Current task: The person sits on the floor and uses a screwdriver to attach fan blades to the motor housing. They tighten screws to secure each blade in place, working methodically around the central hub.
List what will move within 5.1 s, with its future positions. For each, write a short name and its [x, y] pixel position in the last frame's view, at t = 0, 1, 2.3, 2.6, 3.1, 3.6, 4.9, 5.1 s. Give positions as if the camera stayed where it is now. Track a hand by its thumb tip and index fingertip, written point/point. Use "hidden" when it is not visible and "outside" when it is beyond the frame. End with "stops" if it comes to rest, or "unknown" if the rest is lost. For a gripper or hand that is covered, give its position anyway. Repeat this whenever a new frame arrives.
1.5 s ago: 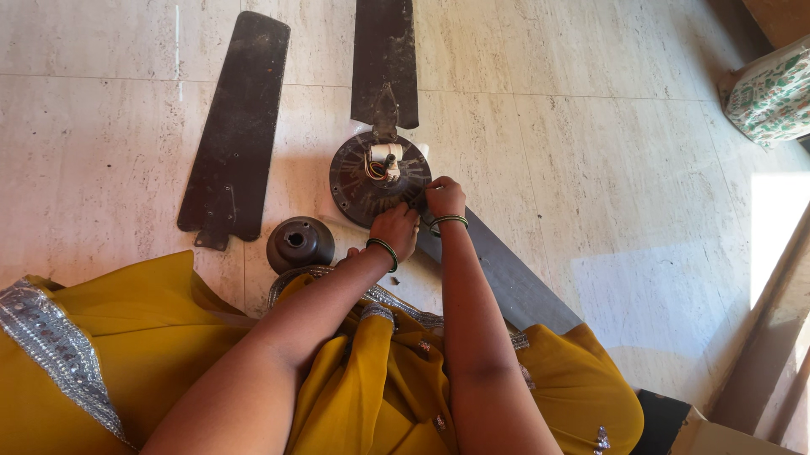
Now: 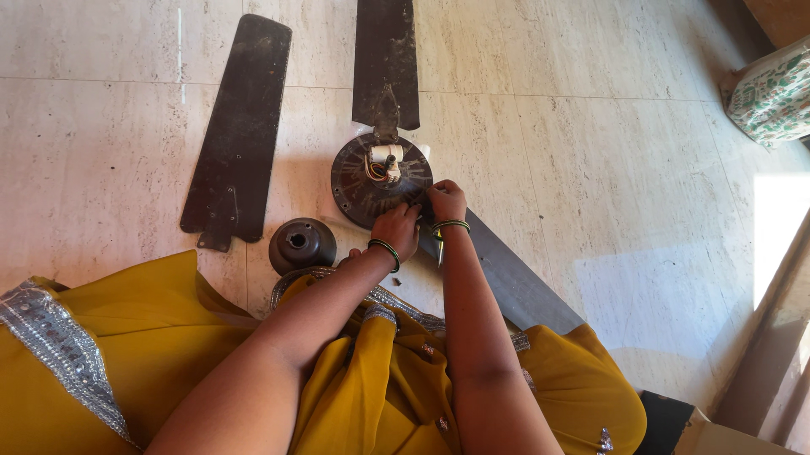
left hand: [416, 227]/[417, 207] [414, 228]/[414, 199] [417, 223]/[416, 195] [417, 223]/[417, 197] [419, 225]/[422, 198] [419, 228]/[421, 197] [416, 235]/[402, 213] [421, 238]/[400, 212]

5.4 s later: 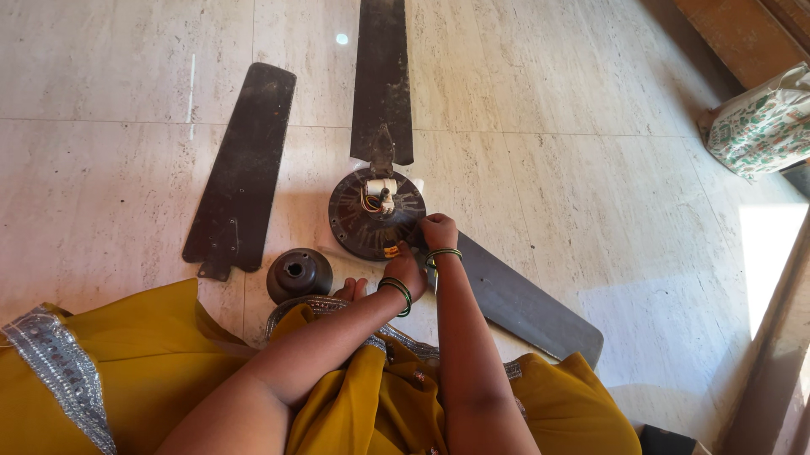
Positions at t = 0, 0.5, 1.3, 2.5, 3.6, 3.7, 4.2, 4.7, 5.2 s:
yellow-handled screwdriver: [433, 265] [437, 266] [443, 267] [459, 266] [440, 264] [441, 264] [437, 265] [434, 268] [442, 273]
left hand: [422, 273]/[397, 241] [419, 273]/[401, 238] [428, 276]/[416, 239] [441, 279]/[433, 244] [426, 271]/[419, 243] [426, 271]/[419, 244] [417, 255]/[414, 249] [423, 238]/[422, 228] [420, 232]/[419, 232]
right hand: [424, 221]/[425, 224] [424, 224]/[425, 224] [426, 226]/[424, 224] [440, 227]/[439, 226] [424, 227]/[426, 226] stops

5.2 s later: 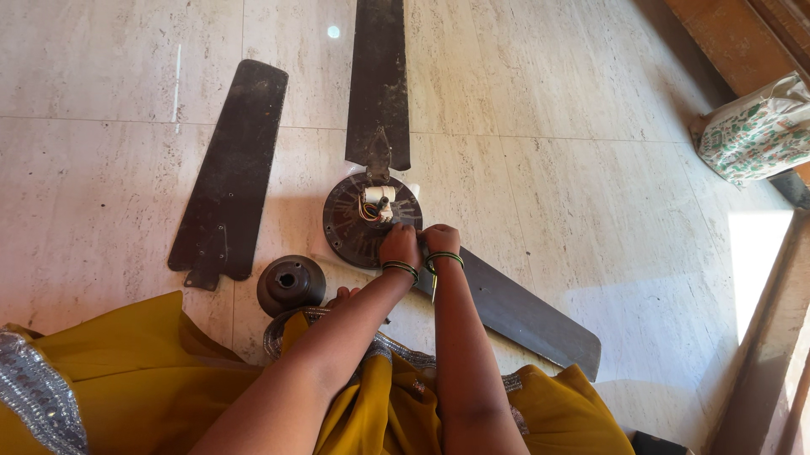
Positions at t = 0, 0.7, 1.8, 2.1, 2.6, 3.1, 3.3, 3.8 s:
yellow-handled screwdriver: [434, 277] hidden [449, 272] [461, 228] [450, 219] [444, 219] stops
right hand: [422, 232]/[424, 235] [429, 232]/[427, 232] [442, 229]/[442, 226] [475, 212]/[478, 196] [464, 208]/[463, 197] [460, 209]/[455, 198] stops

